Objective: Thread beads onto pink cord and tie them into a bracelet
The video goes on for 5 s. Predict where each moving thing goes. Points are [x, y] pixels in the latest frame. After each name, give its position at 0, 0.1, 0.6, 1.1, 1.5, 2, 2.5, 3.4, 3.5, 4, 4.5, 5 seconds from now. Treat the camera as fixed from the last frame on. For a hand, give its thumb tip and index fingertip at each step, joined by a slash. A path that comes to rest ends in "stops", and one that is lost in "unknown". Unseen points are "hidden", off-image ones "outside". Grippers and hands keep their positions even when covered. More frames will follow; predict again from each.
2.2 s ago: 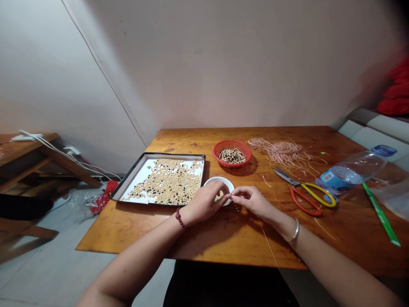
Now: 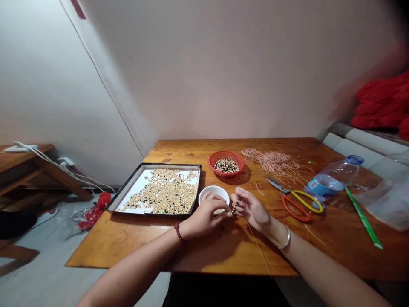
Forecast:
pink cord strung with black and cream beads: [235, 207] [233, 206] [236, 212] [230, 203] [222, 190] [232, 199] [232, 203] [229, 202] [228, 202] [225, 197] [224, 196] [222, 195]
left hand: [232, 216]/[232, 216] [231, 214]/[231, 215] [234, 222]/[237, 220] [230, 212]/[230, 213] [222, 198]/[221, 200] [228, 210]/[225, 213] [228, 213]/[225, 215] [223, 206]/[220, 212] [221, 205]/[219, 210] [216, 199]/[217, 204] [215, 196]/[214, 203] [213, 189]/[211, 195]
right hand: [237, 190]/[242, 199] [237, 190]/[242, 198] [243, 188]/[245, 198] [231, 196]/[230, 202] [232, 199]/[233, 206] [239, 187]/[235, 190] [236, 190]/[235, 194] [238, 188]/[237, 192] [239, 188]/[238, 192] [243, 187]/[243, 191] [244, 185]/[247, 190] [230, 199]/[230, 197]

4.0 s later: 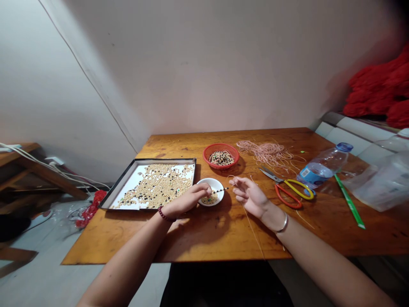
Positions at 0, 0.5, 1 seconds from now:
left hand: [210, 192]/[211, 197] [208, 189]/[208, 196] [207, 182]/[205, 189]
right hand: [236, 179]/[237, 182] [237, 177]/[240, 181] [224, 192]/[224, 189]

